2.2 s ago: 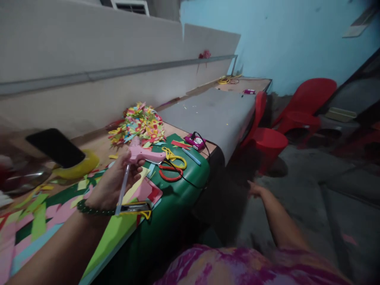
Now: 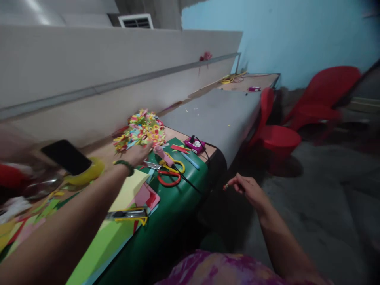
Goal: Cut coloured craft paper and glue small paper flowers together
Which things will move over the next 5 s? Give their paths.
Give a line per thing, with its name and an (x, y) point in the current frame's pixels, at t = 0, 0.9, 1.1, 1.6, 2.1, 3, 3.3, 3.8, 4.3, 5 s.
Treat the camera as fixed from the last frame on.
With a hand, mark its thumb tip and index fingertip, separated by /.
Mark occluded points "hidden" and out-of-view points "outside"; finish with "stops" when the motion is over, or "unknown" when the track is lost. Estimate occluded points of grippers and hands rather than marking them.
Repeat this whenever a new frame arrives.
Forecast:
tiny red paper scrap: (226, 187) (213, 205) (214, 207) hidden hidden hidden hidden hidden hidden hidden
left hand: (156, 144)/(148, 157) (213, 201)/(215, 207) (214, 204)/(219, 209) (235, 236)/(244, 223) (210, 223)/(206, 215) outside outside outside outside outside
right hand: (235, 174)/(227, 186) (232, 190)/(216, 200) (257, 176)/(245, 186) (241, 196)/(241, 186) (216, 209)/(214, 201) outside (171, 275)/(177, 262) outside outside (106, 280)/(98, 274)

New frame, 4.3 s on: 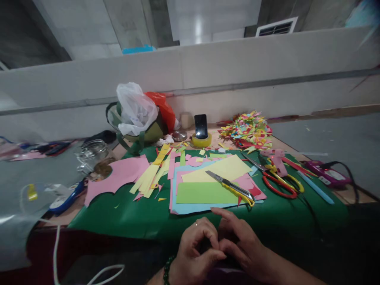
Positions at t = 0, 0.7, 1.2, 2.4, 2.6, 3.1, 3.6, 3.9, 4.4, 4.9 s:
pale yellow paper strip: hidden hidden hidden (150, 172) (151, 169) (140, 161) (223, 168) (213, 200) (194, 184) (200, 160)
left hand: (226, 255)/(214, 252) (140, 183)/(135, 181) (141, 175)/(142, 180) (145, 173)/(149, 170) (145, 172)/(146, 176) (129, 172)/(131, 180) (202, 202)/(206, 196) (206, 172)/(209, 175) (191, 151)/(194, 147) (200, 157)/(202, 152)
right hand: (217, 241)/(208, 209) (243, 211)/(235, 203) (233, 224)/(227, 218) (222, 221)/(216, 219) (219, 217)/(214, 216) (212, 203)/(209, 197) (208, 186)/(200, 180) (206, 198)/(196, 206) (204, 189)/(191, 183) (203, 166)/(212, 179)

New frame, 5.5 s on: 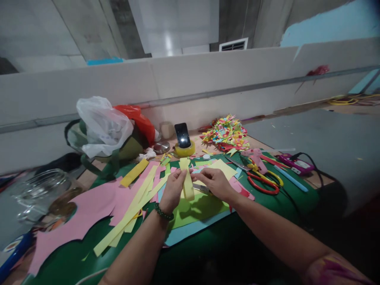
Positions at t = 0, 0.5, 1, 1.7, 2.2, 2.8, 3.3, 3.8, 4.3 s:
yellow utility knife: (203, 189) (203, 189) (203, 189) (203, 189) (203, 189) (203, 189) (203, 189) (217, 190) (226, 188)
pale yellow paper strip: (187, 179) (200, 186) (199, 186) (204, 181) (207, 175) (197, 187) (185, 175) (177, 172) (180, 173)
left hand: (191, 167)/(193, 173) (209, 179)/(205, 187) (208, 179)/(206, 191) (210, 186)/(208, 195) (206, 192)/(194, 193) (206, 187)/(205, 190) (189, 168)/(187, 171) (184, 165)/(184, 167) (187, 167)/(187, 169)
right hand: (193, 175)/(199, 181) (200, 170)/(202, 165) (201, 169)/(203, 164) (209, 162)/(212, 157) (218, 154)/(223, 150) (200, 165)/(201, 160) (195, 190)/(194, 178) (223, 193)/(225, 190) (234, 191)/(233, 186)

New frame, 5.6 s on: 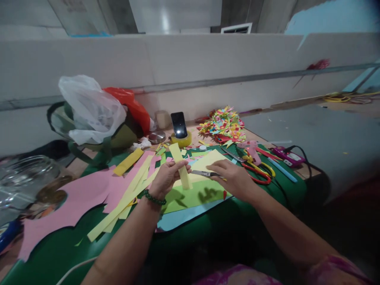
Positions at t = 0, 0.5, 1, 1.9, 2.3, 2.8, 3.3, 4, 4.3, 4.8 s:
yellow utility knife: (211, 175) (232, 178) (232, 178) (232, 178) (232, 178) (232, 178) (211, 173) (217, 173) (219, 172) (211, 175)
pale yellow paper strip: (180, 165) (184, 171) (185, 167) (194, 174) (195, 175) (188, 167) (182, 164) (180, 163) (182, 165) (186, 168)
left hand: (189, 161)/(187, 164) (190, 162)/(187, 174) (187, 159)/(186, 173) (197, 177)/(195, 182) (198, 175)/(195, 183) (195, 167)/(194, 173) (187, 161)/(185, 166) (184, 160)/(184, 163) (187, 162)/(187, 165) (191, 165)/(192, 170)
right hand: (212, 176)/(204, 171) (192, 184)/(187, 189) (196, 181)/(187, 180) (192, 172)/(199, 170) (194, 168)/(199, 163) (190, 178)/(190, 164) (204, 178)/(206, 172) (224, 178)/(225, 174) (226, 176)/(226, 172) (216, 181)/(215, 177)

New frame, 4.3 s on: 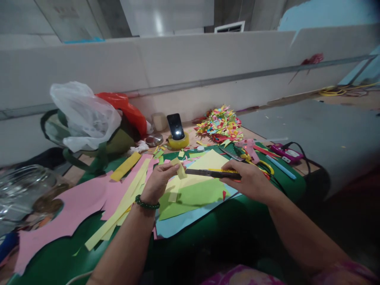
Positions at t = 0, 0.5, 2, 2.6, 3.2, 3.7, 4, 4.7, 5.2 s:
yellow utility knife: (216, 173) (208, 178) (221, 174) (221, 174) (221, 174) (221, 174) (221, 174) (221, 174) (212, 172)
pale yellow paper strip: (179, 168) (183, 171) (160, 155) (158, 157) (174, 169) (181, 163) (183, 163) (182, 167) (173, 165)
left hand: (183, 165)/(184, 168) (188, 168)/(189, 173) (163, 159)/(164, 160) (166, 160)/(165, 164) (177, 161)/(174, 174) (180, 165)/(179, 166) (182, 168)/(181, 168) (184, 170)/(182, 173) (179, 165)/(175, 169)
right hand: (224, 177)/(224, 173) (214, 183)/(213, 178) (175, 193)/(174, 193) (180, 194)/(175, 190) (174, 185)/(171, 187) (178, 164)/(182, 160) (179, 164)/(181, 156) (179, 162)/(186, 165) (199, 163)/(202, 160)

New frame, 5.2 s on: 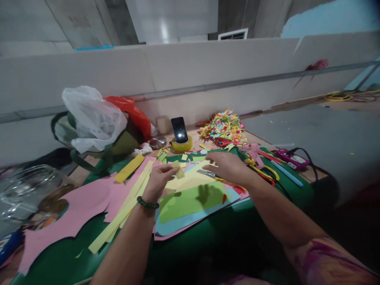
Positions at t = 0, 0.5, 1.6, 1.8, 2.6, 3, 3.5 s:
yellow utility knife: (216, 176) (218, 165) (213, 175) (216, 176) (205, 175) hidden hidden
pale yellow paper strip: (177, 169) (177, 168) (166, 164) (164, 168) (176, 168) (177, 169) (179, 168)
left hand: (183, 168)/(178, 172) (180, 166)/(173, 171) (170, 162)/(168, 166) (168, 168)/(165, 170) (176, 168)/(177, 165) (178, 168)/(180, 165) (178, 169)/(182, 169)
right hand: (203, 167)/(206, 164) (224, 172)/(223, 169) (219, 178)/(216, 176) (222, 177)/(220, 174) (173, 138)/(185, 133) stops

